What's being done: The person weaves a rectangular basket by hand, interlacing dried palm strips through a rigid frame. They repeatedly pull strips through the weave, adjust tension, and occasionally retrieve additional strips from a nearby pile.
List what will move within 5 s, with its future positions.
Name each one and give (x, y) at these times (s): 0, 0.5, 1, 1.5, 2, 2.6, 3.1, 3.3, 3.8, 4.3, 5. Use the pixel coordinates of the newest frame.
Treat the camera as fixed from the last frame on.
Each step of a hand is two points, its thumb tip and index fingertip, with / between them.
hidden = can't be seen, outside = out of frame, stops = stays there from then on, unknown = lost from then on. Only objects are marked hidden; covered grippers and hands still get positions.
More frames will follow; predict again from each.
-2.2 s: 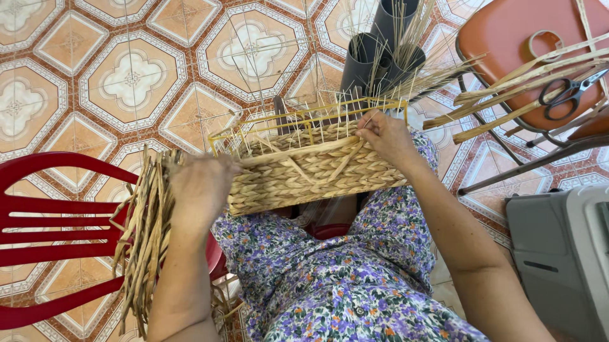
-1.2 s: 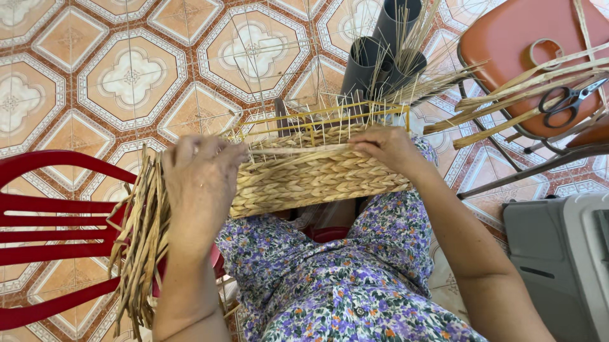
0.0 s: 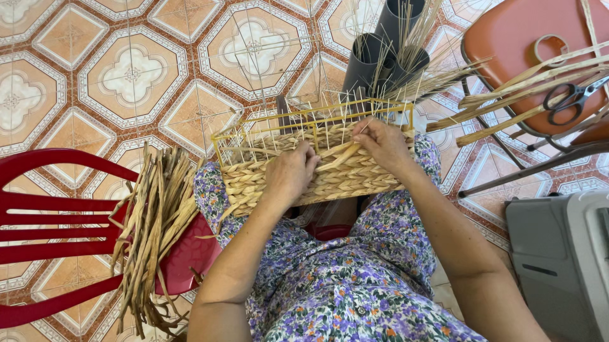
dried palm weaving strip: (331, 152) (339, 144) (280, 132) (297, 137) (298, 154) (322, 148) (239, 214) (312, 152) (229, 207) (237, 206) (263, 142)
left hand: (319, 158)/(310, 160) (326, 154)/(330, 142) (341, 147)/(333, 146) (345, 138)/(343, 136) (343, 134)/(342, 141) (311, 154)/(307, 146) (320, 165)/(332, 140) (305, 154)/(306, 147) (333, 139)/(330, 128) (311, 150)/(304, 149) (305, 156)/(306, 149)
right hand: (357, 137)/(358, 133) (358, 129)/(357, 123) (349, 134)/(350, 128) (353, 133)/(349, 129) (356, 131)/(349, 127) (344, 140)/(343, 131) (347, 129)/(345, 124) (335, 152)/(331, 137) (341, 136)/(342, 129) (333, 145)/(327, 143) (326, 151)/(322, 139)

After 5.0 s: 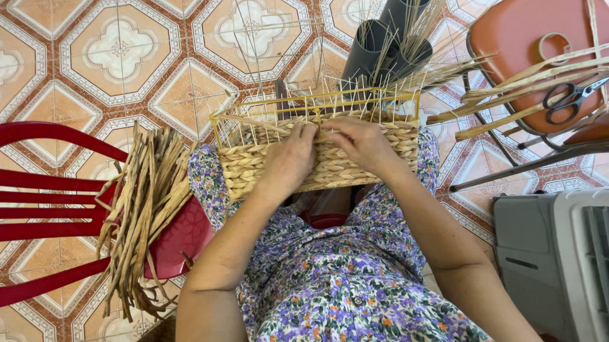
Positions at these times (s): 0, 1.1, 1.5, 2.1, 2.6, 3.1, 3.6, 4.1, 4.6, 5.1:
rectangular woven basket with yellow wire frame: (317, 145) (321, 146) (319, 145) (319, 143) (319, 144) (318, 143) (322, 142) (329, 147) stops
dried palm weaving strip: (266, 125) (293, 70) (329, 50) (332, 102) (366, 101) (304, 134) (279, 141) (276, 148) (274, 149) (281, 142)
long dried palm strip: hidden hidden hidden hidden hidden hidden hidden hidden (159, 186) (113, 142)
left hand: (309, 143)/(310, 135) (312, 138)/(314, 131) (316, 125)/(320, 116) (297, 125)/(302, 127) (309, 136)/(306, 141) (258, 128)/(261, 128) (215, 150)/(206, 139) (191, 191)/(179, 188) (156, 183)/(155, 178) (147, 138)/(130, 116)
right hand: (330, 138)/(327, 126) (334, 135)/(328, 121) (321, 139)/(323, 130) (328, 136)/(332, 122) (337, 116)/(334, 114) (346, 119)/(340, 115) (350, 122)/(345, 116) (372, 136)/(366, 131) (371, 136)/(366, 131) (363, 135)/(359, 124)

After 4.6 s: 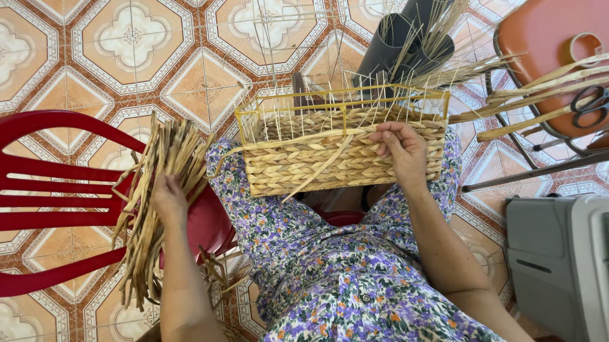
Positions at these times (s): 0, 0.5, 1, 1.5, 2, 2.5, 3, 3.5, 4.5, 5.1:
dried palm weaving strip: (290, 142) (300, 135) (300, 135) (261, 143) (268, 136) (266, 135) (262, 134) (264, 136) hidden (255, 141)
long dried palm strip: (169, 176) (132, 129) (244, 151) (248, 166) (257, 176) (260, 175) (256, 174) (255, 167) (287, 159) (284, 189)
left hand: (167, 172)/(166, 167) (165, 126)/(148, 103) (307, 158)/(314, 141) (319, 142)/(321, 138) (331, 132)/(331, 116) (340, 126)/(334, 122) (336, 122)/(332, 123) (348, 149)/(335, 118) (308, 124)/(306, 117) (329, 125)/(331, 121)
right hand: (386, 132)/(380, 127) (379, 131)/(375, 120) (350, 155)/(354, 134) (366, 129)/(363, 130) (359, 119)/(360, 113) (351, 119)/(352, 113) (350, 119)/(352, 112) (357, 126)/(350, 114) (328, 133)/(326, 125) (336, 124)/(340, 118)

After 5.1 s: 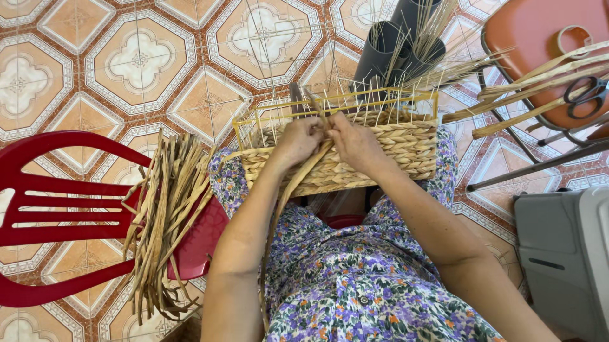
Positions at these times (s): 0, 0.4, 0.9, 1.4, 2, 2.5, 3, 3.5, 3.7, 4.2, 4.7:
dried palm weaving strip: (249, 152) (256, 151) (243, 165) hidden hidden hidden hidden hidden hidden hidden hidden
long dried palm strip: (283, 198) (323, 146) (314, 164) (228, 173) (240, 102) (189, 125) (225, 141) (201, 165) (196, 167) (194, 156) (222, 194)
left hand: (323, 133)/(326, 129) (327, 142)/(324, 138) (313, 153)/(304, 134) (303, 155)/(305, 142) (306, 138)/(299, 137) (307, 128)/(308, 130) (295, 143)/(285, 130) (310, 157)/(298, 137) (299, 154)/(294, 135) (303, 141)/(293, 140) (298, 132)/(298, 138)
right hand: (331, 131)/(334, 126) (329, 130)/(329, 125) (324, 132)/(326, 129) (312, 148)/(310, 130) (315, 131)/(318, 124) (323, 129)/(322, 125) (315, 132)/(314, 127) (317, 130)/(319, 127) (318, 122)/(319, 120) (304, 134)/(306, 127) (311, 131)/(309, 126)

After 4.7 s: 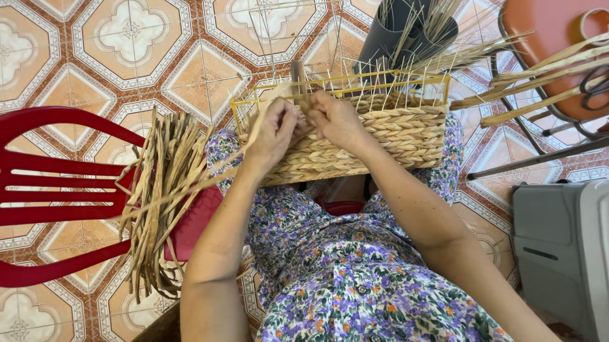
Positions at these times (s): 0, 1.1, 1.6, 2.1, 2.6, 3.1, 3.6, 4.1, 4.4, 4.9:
long dried palm strip: (219, 177) (265, 166) (220, 183) (229, 183) (212, 183) (167, 166) (212, 70) (198, 75) (205, 117) (194, 132)
left hand: (300, 113)/(299, 119) (268, 131)/(270, 126) outside (306, 315)/(338, 289) (295, 146)/(290, 127) (278, 134)/(279, 125) (282, 118)/(276, 115) (297, 132)/(293, 128) (267, 130)/(253, 112) (282, 134)/(270, 115)
right hand: (314, 112)/(311, 107) (301, 118)/(306, 115) (301, 118)/(305, 114) (304, 118)/(309, 115) (305, 111)/(309, 107) (290, 128)/(286, 109) (298, 115)/(299, 109) (296, 115)/(291, 112) (291, 121)/(291, 116) (301, 106)/(299, 104)

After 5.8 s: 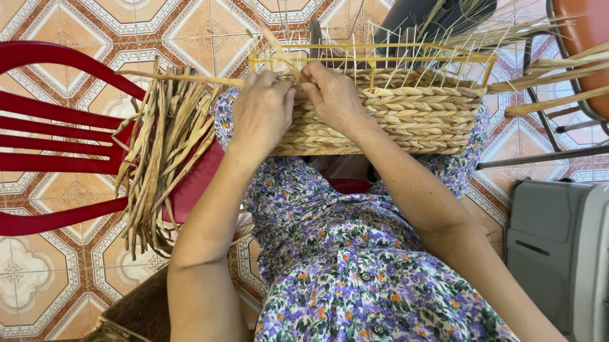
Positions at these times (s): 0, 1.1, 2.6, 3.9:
long dried palm strip: (205, 80) (215, 86) (173, 98) (170, 142)
left hand: (292, 92)/(288, 89) (282, 129)/(273, 86) (272, 108)/(281, 95) (255, 98)/(246, 88)
right hand: (304, 83)/(308, 79) (296, 86)/(299, 77) (290, 94)/(281, 90) (270, 102)/(268, 92)

